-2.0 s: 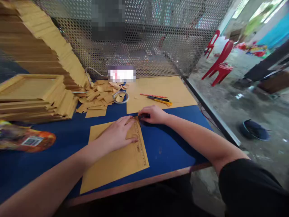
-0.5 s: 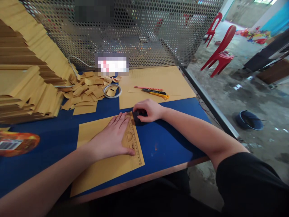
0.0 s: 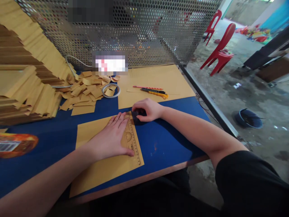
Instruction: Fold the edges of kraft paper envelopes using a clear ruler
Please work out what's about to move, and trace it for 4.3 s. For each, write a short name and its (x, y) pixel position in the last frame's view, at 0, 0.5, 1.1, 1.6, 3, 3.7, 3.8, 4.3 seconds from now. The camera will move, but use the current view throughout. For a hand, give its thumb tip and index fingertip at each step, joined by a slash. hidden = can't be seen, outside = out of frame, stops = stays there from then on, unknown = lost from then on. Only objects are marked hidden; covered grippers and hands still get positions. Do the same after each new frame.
kraft paper sheet: (105, 152) (105, 152) (105, 152) (106, 152) (107, 152) (109, 151) stops
clear plastic protractor piece: (136, 118) (136, 118) (136, 118) (136, 118) (135, 116) (134, 112) (133, 112) hidden
left hand: (136, 153)/(128, 118) (135, 153)/(130, 117) (136, 153)/(129, 117) (133, 155)/(135, 113) (136, 154)/(131, 117) (137, 154)/(131, 116) (138, 154)/(133, 116) (137, 153)/(131, 127)
right hand: (138, 117)/(135, 115) (139, 117)/(135, 115) (138, 117)/(135, 115) (138, 117)/(135, 115) (136, 113)/(134, 114) (134, 111)/(131, 105) (133, 110)/(131, 105) (130, 109)/(129, 106)

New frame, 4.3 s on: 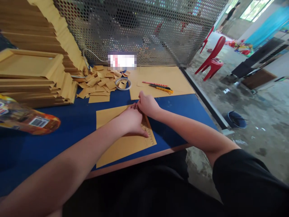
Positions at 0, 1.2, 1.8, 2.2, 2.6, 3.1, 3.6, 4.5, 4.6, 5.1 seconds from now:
clear ruler: (146, 126) (144, 124) (145, 124) (145, 124) (145, 124) (146, 126) (146, 126) (144, 122) (144, 123) (139, 128)
left hand: (148, 137)/(140, 116) (145, 128)/(141, 106) (148, 136)/(141, 105) (148, 135)/(141, 105) (144, 129)/(142, 106) (149, 136)/(142, 113) (148, 136)/(143, 115) (148, 134)/(140, 105) (149, 133)/(139, 106) (137, 111)/(135, 111)
right hand: (141, 100)/(139, 98) (149, 120)/(147, 119) (153, 135)/(151, 136) (152, 135)/(151, 136) (148, 119)/(146, 119) (141, 102)/(140, 102) (140, 99)/(138, 98) (152, 131)/(151, 133) (156, 129)/(154, 130) (172, 112)/(171, 110)

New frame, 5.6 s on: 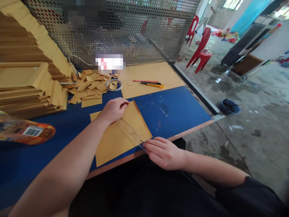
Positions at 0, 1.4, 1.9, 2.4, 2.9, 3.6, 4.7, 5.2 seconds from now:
clear ruler: (131, 131) (138, 122) (137, 119) (137, 120) (137, 119) (138, 123) stops
small clear plastic square: hidden (160, 98) (160, 98) (160, 98) (160, 98) (160, 98) (160, 98) (152, 96)
left hand: (127, 104)/(130, 104) (129, 109)/(136, 107) (139, 121)/(135, 106) (139, 121)/(135, 106) (141, 126)/(136, 107) stops
right hand: (150, 152)/(151, 156) (141, 143)/(143, 139) (143, 140)/(140, 138) (147, 139)/(141, 138) (145, 137)/(143, 139) (163, 113)/(164, 106) (156, 103)/(155, 98) (154, 96)/(153, 99)

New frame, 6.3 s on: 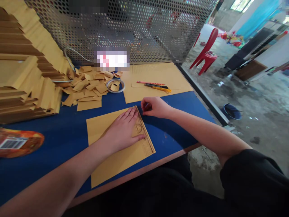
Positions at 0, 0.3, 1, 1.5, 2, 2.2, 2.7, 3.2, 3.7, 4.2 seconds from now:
small clear plastic square: (143, 110) (140, 111) (136, 106) (135, 104) (138, 111) (139, 113) (143, 121) (147, 131) (151, 140) (156, 151)
right hand: (144, 114)/(143, 109) (142, 115)/(140, 109) (140, 108)/(138, 102) (138, 104)/(136, 100) (141, 111)/(139, 114) (141, 112)/(140, 116) (146, 119)/(144, 124) (150, 128)/(148, 134) (154, 137)/(152, 143) (159, 152)/(159, 157)

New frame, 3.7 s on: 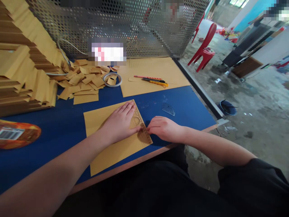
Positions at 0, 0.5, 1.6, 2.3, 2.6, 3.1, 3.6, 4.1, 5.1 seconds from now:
clear ruler: (140, 123) (140, 123) (135, 127) (136, 128) (136, 127) (136, 126) stops
small clear plastic square: (148, 131) (152, 141) (147, 99) (150, 98) stops
left hand: (141, 126)/(135, 105) (142, 126)/(134, 105) (138, 122)/(132, 108) (136, 124)/(137, 110) (137, 125)/(136, 108) (141, 135)/(133, 106) stops
right hand: (151, 129)/(149, 135) (156, 143)/(156, 148) (149, 98)/(146, 100) (144, 132)/(144, 124) (145, 134)/(141, 119) (148, 141)/(141, 122) (148, 140)/(137, 123) (148, 139)/(138, 122) (147, 148)/(136, 119)

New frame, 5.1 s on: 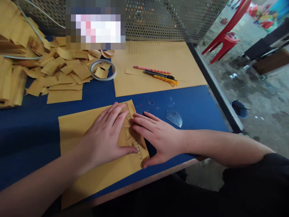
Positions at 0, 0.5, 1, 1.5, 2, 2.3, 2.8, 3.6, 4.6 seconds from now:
kraft paper sheet: (102, 149) (102, 150) (102, 149) (102, 149) (101, 149) (102, 149) (104, 147) (106, 146) (109, 146)
clear plastic protractor piece: (174, 118) (174, 118) (174, 118) (174, 118) (174, 118) (174, 118) (174, 118) (168, 115) (131, 105)
right hand: (141, 170)/(131, 129) (141, 169)/(130, 129) (142, 169)/(130, 129) (142, 171)/(130, 129) (142, 169)/(131, 128) (142, 170)/(131, 129) (163, 115)/(163, 105) (163, 110)/(168, 113) (128, 99)/(129, 100)

